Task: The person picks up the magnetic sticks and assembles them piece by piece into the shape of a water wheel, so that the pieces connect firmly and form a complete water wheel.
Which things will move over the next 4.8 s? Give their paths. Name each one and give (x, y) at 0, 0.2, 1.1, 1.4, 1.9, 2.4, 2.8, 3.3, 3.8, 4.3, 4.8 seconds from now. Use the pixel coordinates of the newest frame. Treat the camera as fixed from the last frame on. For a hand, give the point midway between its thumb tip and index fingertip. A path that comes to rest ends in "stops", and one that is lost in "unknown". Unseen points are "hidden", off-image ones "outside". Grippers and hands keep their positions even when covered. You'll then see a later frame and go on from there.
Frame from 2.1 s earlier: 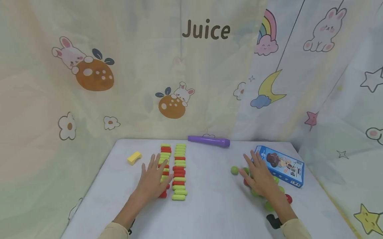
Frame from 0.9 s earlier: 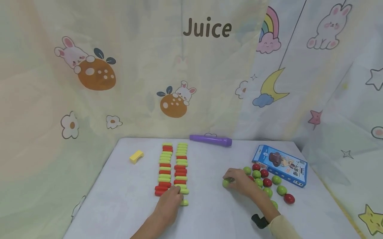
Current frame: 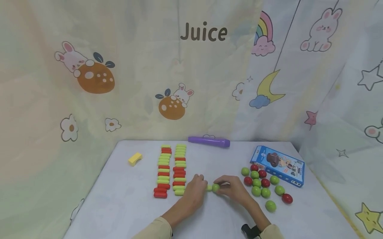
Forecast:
lime green magnetic stick: (209, 188) (206, 187) (206, 180) (206, 179) (206, 179) (207, 178) (207, 179) (210, 177) stops
lime green magnetic stick: (179, 193) (179, 193) (184, 193) (197, 194) (206, 188) (203, 188) (203, 188) (202, 183) stops
lime green magnetic stick: (179, 188) (179, 188) (179, 188) (179, 188) (179, 188) (182, 188) (181, 189) (191, 194) (203, 190) (202, 194) (201, 195)
left hand: (207, 191) (203, 188) (183, 198) (195, 200) (204, 193) (185, 189) (180, 193) (191, 199) (203, 195) (195, 193) (179, 190)

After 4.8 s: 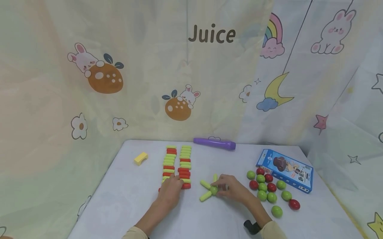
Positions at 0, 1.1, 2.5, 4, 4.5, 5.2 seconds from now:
lime green magnetic stick: (215, 179) hidden (219, 190) (215, 198) (214, 199) (212, 199)
lime green magnetic stick: (205, 185) (212, 179) (216, 182) (219, 190) stops
lime green magnetic stick: (205, 197) (203, 183) (206, 180) (212, 180) (214, 180) (217, 181)
red magnetic stick: (186, 186) (205, 191) (202, 187) (203, 182) (205, 180) (208, 179)
lime green magnetic stick: (186, 181) (186, 181) (192, 187) (200, 188) (202, 188) (201, 184)
red magnetic stick: (184, 177) (184, 177) (184, 177) (186, 180) (193, 191) (202, 193)
left hand: (183, 191) (204, 195) (192, 190) (186, 186) (194, 194) (203, 196)

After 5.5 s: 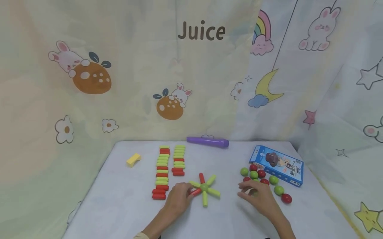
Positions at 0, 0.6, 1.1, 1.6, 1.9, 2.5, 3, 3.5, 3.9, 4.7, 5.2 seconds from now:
lime green magnetic stick: (205, 199) (204, 198) (206, 197) (207, 198) (205, 197) (201, 197) (201, 194) (199, 192) (198, 189) (197, 187) (196, 182)
lime green magnetic stick: (214, 193) (213, 192) (214, 192) (215, 192) (214, 193) (212, 195) (211, 195) (209, 196) (207, 195) (205, 194) (201, 192)
lime green magnetic stick: (211, 180) (211, 181) (211, 181) (211, 180) (212, 181) (213, 183) (215, 184) (215, 187) (215, 188) (215, 190) (212, 192)
red magnetic stick: (202, 178) (203, 178) (202, 178) (202, 178) (204, 177) (206, 177) (209, 177) (211, 179) (212, 179) (214, 180) (215, 184)
lime green magnetic stick: (195, 184) (195, 184) (195, 183) (196, 183) (197, 181) (197, 180) (199, 178) (202, 177) (204, 175) (206, 174) (210, 175)
red magnetic stick: (195, 193) (196, 191) (198, 192) (198, 191) (197, 189) (194, 188) (195, 185) (196, 181) (197, 179) (199, 177) (202, 174)
green magnetic ball: (270, 207) (269, 207) (237, 201) (226, 196) (224, 199) (220, 204) (217, 207) (213, 208) (209, 207) (205, 205) (196, 201)
green magnetic ball: (265, 193) (265, 193) (265, 193) (265, 193) (265, 193) (248, 191) (233, 190) (226, 188) (226, 191) (225, 196) (219, 202)
green magnetic ball: (256, 192) (256, 192) (256, 192) (256, 192) (256, 192) (256, 192) (256, 192) (256, 192) (256, 192) (257, 192) (233, 187)
left hand: (197, 194) (198, 194) (198, 194) (200, 193) (199, 191) (203, 203) (200, 202) (198, 198) (196, 193) (209, 206) (200, 200)
right hand: (240, 191) (269, 208) (239, 204) (227, 199) (235, 194) (254, 195) (235, 191) (229, 188) (231, 189) (258, 195) (236, 188)

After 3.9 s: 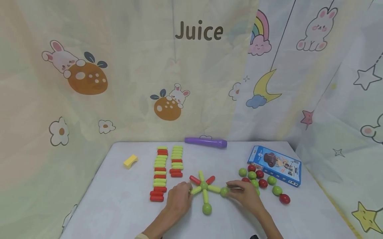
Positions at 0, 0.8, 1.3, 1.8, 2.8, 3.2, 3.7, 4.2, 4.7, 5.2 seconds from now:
lime green magnetic stick: (196, 191) (195, 188) (194, 183) (194, 181) (195, 179) (197, 179) (200, 178) stops
lime green magnetic stick: (205, 196) (203, 195) (199, 193) (197, 191) (196, 189) stops
lime green magnetic stick: (214, 189) (213, 191) (210, 193) (209, 193) (208, 192) (208, 194) (208, 195) (208, 195) (207, 195) (203, 195)
red magnetic stick: (210, 180) (212, 181) (213, 185) (214, 187) (214, 187) (215, 188) (215, 192) (216, 193) (216, 193) (213, 196)
lime green magnetic stick: (202, 176) (204, 175) (208, 176) (209, 177) (211, 177) (213, 178) (217, 181) (217, 182) (217, 183) (217, 187)
red magnetic stick: (195, 180) (197, 178) (200, 175) (201, 174) (204, 173) (205, 174) (211, 176) (211, 176) (211, 176) (213, 179)
green magnetic ball: (207, 208) (203, 207) (194, 203) (191, 198) (190, 195) (190, 194) (189, 190) (188, 191) (188, 190) (186, 187)
green magnetic ball: (224, 192) (224, 197) (217, 203) (214, 205) (212, 204) (211, 206) (207, 208) (208, 207) (207, 207) (199, 206)
green magnetic ball: (256, 193) (255, 193) (231, 188) (224, 189) (225, 189) (225, 192) (225, 201) (226, 201) (224, 201) (219, 207)
green magnetic ball: (254, 183) (254, 183) (254, 183) (254, 183) (254, 183) (254, 183) (254, 183) (255, 184) (253, 187) (231, 188)
left hand: (195, 195) (207, 207) (198, 202) (195, 199) (195, 196) (195, 196) (195, 192) (209, 211) (208, 210) (202, 209)
right hand: (229, 190) (257, 195) (235, 189) (227, 189) (219, 190) (218, 190) (221, 192) (252, 185) (254, 188) (232, 190)

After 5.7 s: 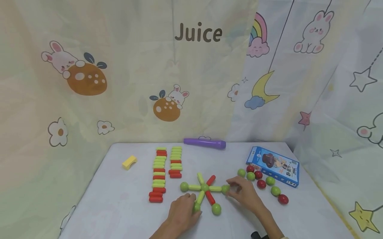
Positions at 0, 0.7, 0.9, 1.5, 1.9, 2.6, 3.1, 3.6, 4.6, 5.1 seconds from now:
lime green magnetic stick: (201, 179) (202, 179) (202, 179) (204, 178) (206, 179) (209, 179) stops
lime green magnetic stick: (200, 197) (199, 196) (199, 196) (199, 195) (199, 194) (198, 192) stops
red magnetic stick: (210, 198) (209, 198) (208, 198) (208, 198) (208, 199) (206, 198) (203, 197) (200, 198) stops
lime green magnetic stick: (215, 189) (215, 190) (215, 191) (215, 192) (216, 193) (216, 195) (216, 196) (213, 198) stops
red magnetic stick: (211, 180) (212, 181) (212, 181) (214, 183) (215, 183) (218, 187) (217, 188) (216, 191) stops
green magnetic ball: (184, 187) (184, 185) (185, 183) (186, 181) (187, 180) (191, 176) stops
green magnetic ball: (197, 208) (194, 206) (193, 205) (192, 202) (191, 199) (188, 196) (187, 195) stops
green magnetic ball: (216, 209) (213, 210) (212, 210) (210, 211) (209, 211) (206, 210) (200, 208) (196, 208) stops
green magnetic ball: (226, 189) (225, 192) (226, 194) (225, 196) (226, 198) (225, 203) (225, 204) (221, 207) stops
red magnetic ball: hidden (238, 181) (235, 181) (223, 177) (223, 179) (228, 186) (227, 188) (226, 191) (226, 191) hidden
green magnetic ball: (242, 173) (242, 173) (242, 173) (242, 173) (242, 173) (242, 173) (242, 173) (239, 174) (212, 172) (211, 173)
left hand: (200, 210) (198, 207) (197, 207) (196, 203) (196, 201) (209, 210) (203, 208) (199, 210) stops
right hand: (229, 188) (241, 184) (237, 183) (226, 179) (226, 181) (230, 187) (248, 180) (240, 176) (214, 174) (213, 182)

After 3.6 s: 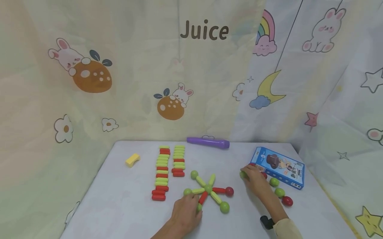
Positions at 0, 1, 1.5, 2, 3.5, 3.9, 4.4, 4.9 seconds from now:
red magnetic stick: (178, 175) (178, 175) (178, 175) (178, 175) (190, 181) (189, 184) (191, 185) (195, 178)
green magnetic ball: (243, 175) (215, 172) (215, 172) (215, 173) (216, 172) (216, 172) (215, 172) hidden
right hand: (244, 177) (217, 173) (217, 182) (214, 191) (203, 186) (203, 186) (205, 189) (205, 189)

